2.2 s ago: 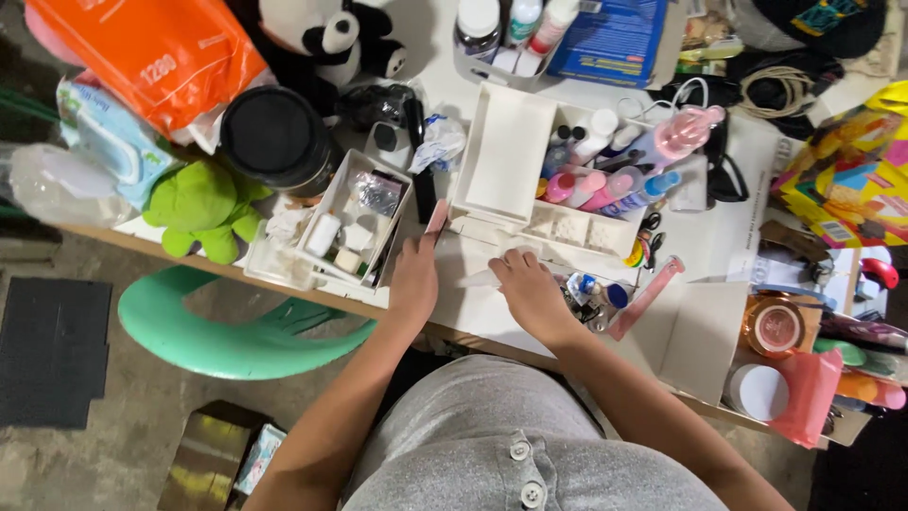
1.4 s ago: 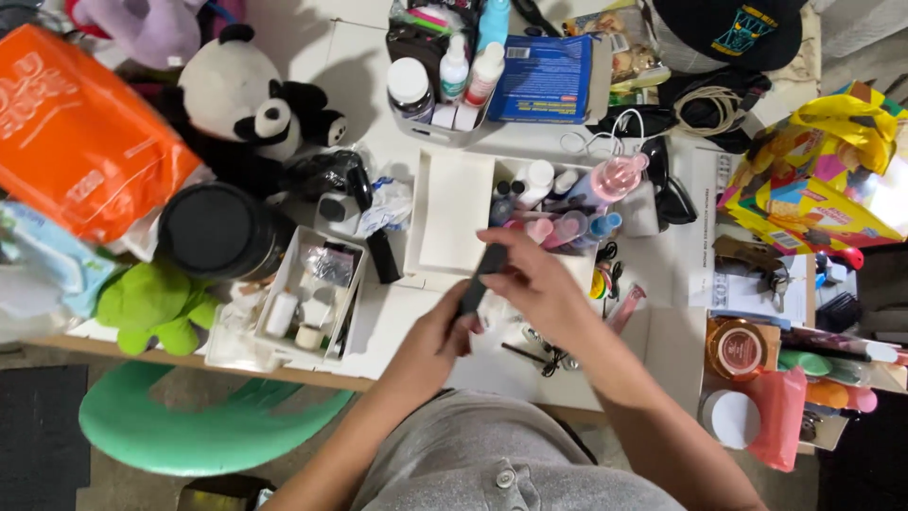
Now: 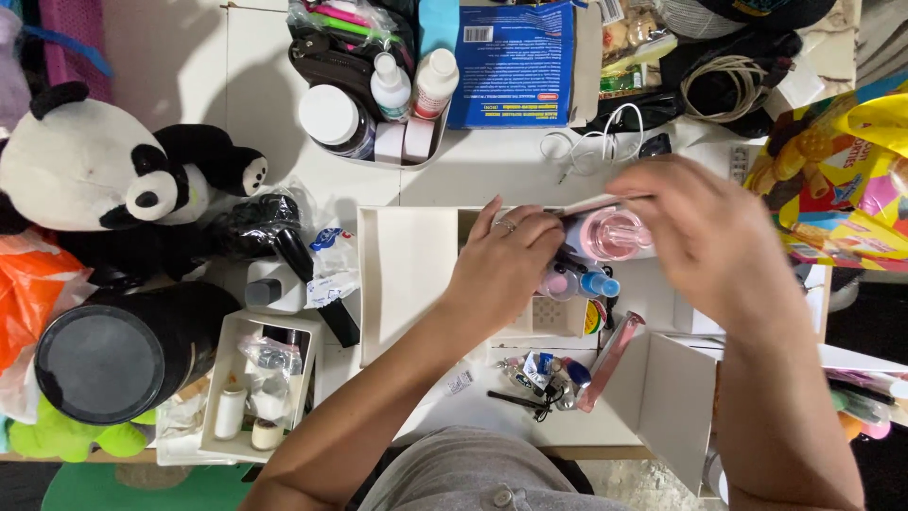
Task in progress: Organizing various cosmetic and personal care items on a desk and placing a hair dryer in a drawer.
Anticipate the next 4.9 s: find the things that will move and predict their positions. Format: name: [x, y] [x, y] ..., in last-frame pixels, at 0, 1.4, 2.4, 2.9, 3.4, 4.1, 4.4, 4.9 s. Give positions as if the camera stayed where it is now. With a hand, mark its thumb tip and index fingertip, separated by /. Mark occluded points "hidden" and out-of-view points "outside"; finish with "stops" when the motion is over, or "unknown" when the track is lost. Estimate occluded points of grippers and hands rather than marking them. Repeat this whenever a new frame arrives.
pink and black nail files: [603, 203] [567, 229] [556, 258] stops
long black comb: [319, 291] [319, 291] [226, 407] [432, 312] [439, 262] [466, 220] [459, 256] [459, 256]
small white scrap: hidden hidden hidden hidden [600, 215] [563, 239] [546, 264] [606, 295]
left hand: [544, 264]/[557, 238] [481, 274]/[477, 248] [137, 343]/[150, 322] [299, 297]/[318, 280] [456, 186]/[441, 170] [479, 207]/[469, 191] [341, 210]/[328, 190] [334, 320]/[331, 294]
right hand: [635, 198]/[627, 180] [606, 231]/[585, 232] [415, 431]/[408, 400] [585, 271]/[588, 257] [586, 231]/[590, 198] [559, 249]/[560, 219] [551, 273]/[547, 247] [738, 285]/[731, 294]

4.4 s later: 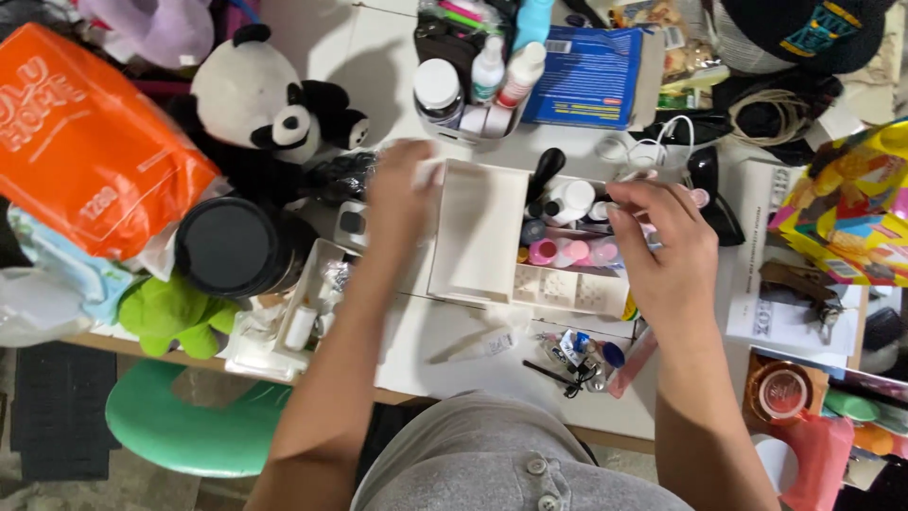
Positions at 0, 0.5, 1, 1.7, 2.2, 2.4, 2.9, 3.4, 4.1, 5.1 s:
blue cardboard box: [589, 78] [589, 78] [589, 78] [589, 78] [589, 78] [589, 78] [589, 78] [576, 159] [579, 147] [579, 147]
black oval-headed brush: [583, 11] [583, 11] [583, 11] [583, 11] [583, 11] [583, 11] [583, 11] [583, 11] [563, 33] [489, 257]
small white scrap: [613, 203] [647, 264] [666, 300] [660, 276] [644, 207] [637, 179] hidden hidden hidden hidden
left hand: [437, 167]/[430, 149] [407, 266]/[409, 242] [445, 248]/[432, 242] [434, 294]/[424, 281] [414, 309]/[404, 283] [422, 309]/[415, 288] [424, 297]/[419, 271] [423, 297]/[416, 271] [415, 299]/[412, 277] [500, 284]/[500, 264]
right hand: [615, 212]/[616, 188] [763, 254]/[757, 259] [666, 305]/[665, 290] [653, 274]/[655, 265] [647, 208]/[649, 197] [646, 187]/[647, 178] [641, 116]/[657, 104] [633, 176]/[636, 159] [587, 60]/[593, 57] [530, 324]/[524, 289]

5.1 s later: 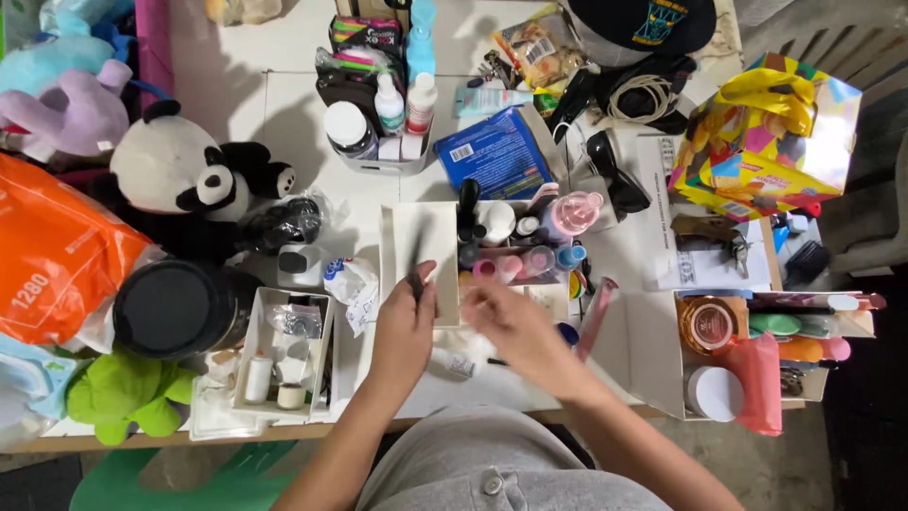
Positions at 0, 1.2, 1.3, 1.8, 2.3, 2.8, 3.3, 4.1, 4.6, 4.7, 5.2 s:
black oval-headed brush: [417, 263] [461, 208] [460, 210] [489, 194] [436, 194] [512, 212] [462, 221] stops
light blue cosmetic tube: [491, 101] [491, 101] [491, 101] [491, 101] [491, 101] [491, 101] [491, 101] [481, 100] [482, 75] [502, 59] [590, 188]
left hand: [437, 285]/[436, 269] [408, 273]/[393, 244] [409, 274]/[394, 244] [413, 270]/[399, 242] [487, 280]/[500, 276] [409, 274]/[405, 265] [409, 279]/[404, 264] [409, 274]/[405, 256] [407, 275]/[402, 259] [406, 275]/[402, 258] [434, 296]/[432, 278]
right hand: [466, 314]/[457, 285] [469, 197]/[470, 190] [466, 202]/[467, 196] [494, 184]/[507, 171] [479, 255]/[482, 215] [541, 217]/[544, 202] [453, 211]/[452, 185] [496, 113]/[501, 93] [492, 100]/[494, 74] [499, 71]/[509, 46] [583, 206]/[601, 160]

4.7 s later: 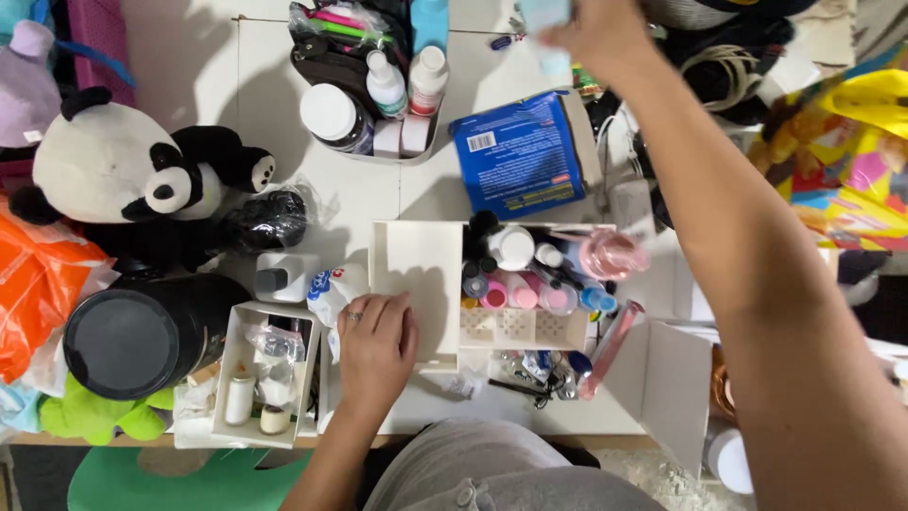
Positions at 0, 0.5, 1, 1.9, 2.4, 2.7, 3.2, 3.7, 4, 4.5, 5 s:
light blue cosmetic tube: [548, 28] [671, 292] [520, 425] [534, 393] [412, 361] [384, 334] [423, 326] [407, 326] stops
thin metal manicure tool: hidden hidden hidden hidden hidden hidden hidden [599, 282] [529, 265] [459, 251] hidden
left hand: [410, 316]/[407, 296] [443, 356]/[442, 338] [511, 481]/[506, 449] [533, 446]/[523, 386] [451, 392]/[413, 350] [424, 356]/[384, 315] [442, 349]/[405, 310] [428, 342]/[402, 312] [429, 339]/[406, 313] [429, 340]/[399, 306] [430, 341]/[398, 307]
right hand: [542, 42]/[558, 6] [651, 294]/[685, 233] [528, 417]/[512, 386] [529, 404]/[513, 365] [593, 322]/[587, 305] [575, 297]/[554, 286] [584, 306]/[559, 290] [683, 290]/[684, 282] [595, 265]/[577, 256] [474, 256]/[458, 244] [472, 279]/[448, 266]

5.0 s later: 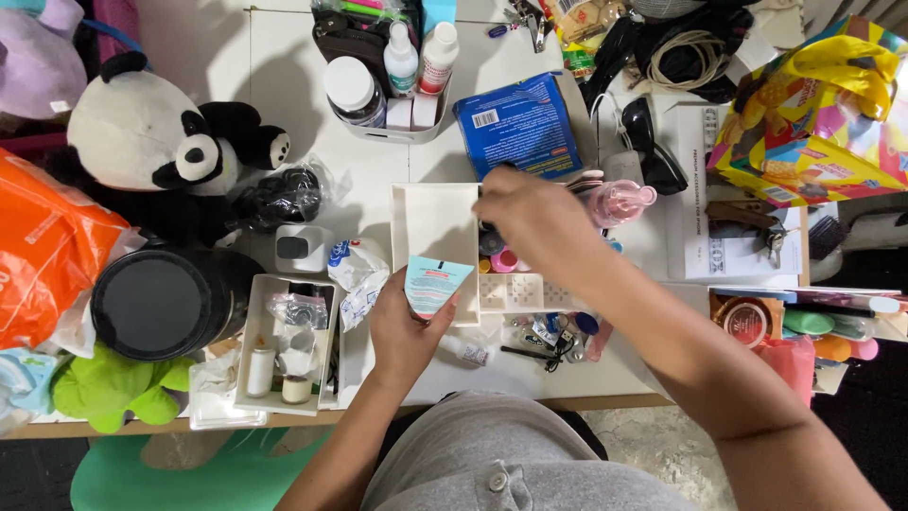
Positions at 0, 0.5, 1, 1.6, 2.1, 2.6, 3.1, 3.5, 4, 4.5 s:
light blue cosmetic tube: [433, 285] [433, 287] [440, 284] [442, 284] [445, 287] [435, 286] [592, 285] [594, 251] [577, 231] [561, 236]
left hand: [455, 299]/[422, 267] [457, 295]/[430, 273] [461, 294]/[433, 269] [464, 293]/[431, 266] [463, 295]/[432, 266] [464, 296]/[426, 268] [510, 317]/[489, 280] [486, 305]/[474, 270] stops
right hand: [501, 226]/[479, 214] [586, 179]/[566, 163] [596, 253]/[591, 240] [543, 205]/[520, 186] [501, 206]/[505, 194] [504, 205]/[509, 185] [617, 282]/[616, 248] [607, 253]/[588, 220] [572, 250]/[566, 222] [560, 250]/[545, 226]

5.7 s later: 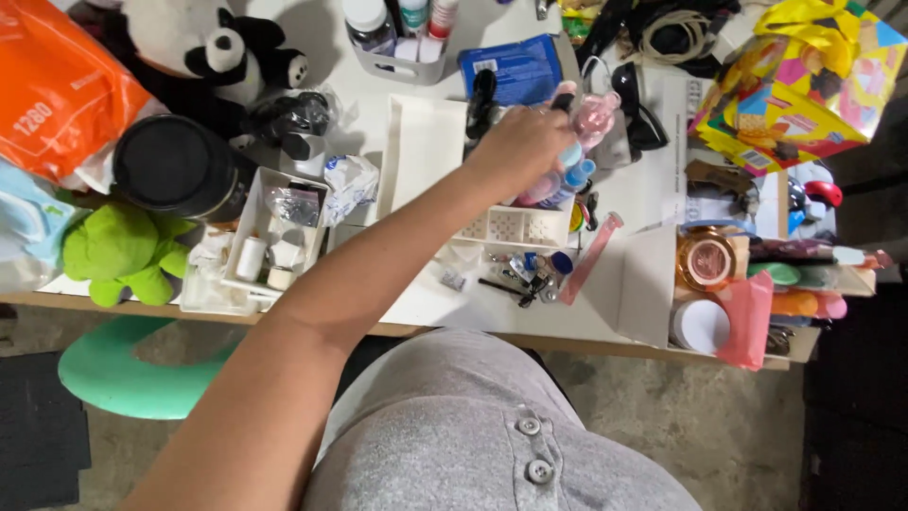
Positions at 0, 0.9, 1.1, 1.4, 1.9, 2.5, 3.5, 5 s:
small blue-lidded jar: [560, 263] [560, 263] [560, 263] [560, 263] [560, 263] [560, 263] hidden [551, 217]
left hand: [556, 168]/[564, 147] [531, 152]/[536, 132] [473, 151]/[473, 135] [432, 211]/[433, 195] [476, 222]/[481, 201] [539, 196]/[518, 166] [540, 187]/[529, 161] [420, 206]/[423, 185]
right hand: [862, 247]/[854, 229] [760, 178]/[749, 167] [728, 186]/[718, 177] [683, 204]/[673, 195] [569, 220]/[576, 190] [568, 235]/[574, 216] [533, 219]/[530, 208] [544, 223]/[556, 204]

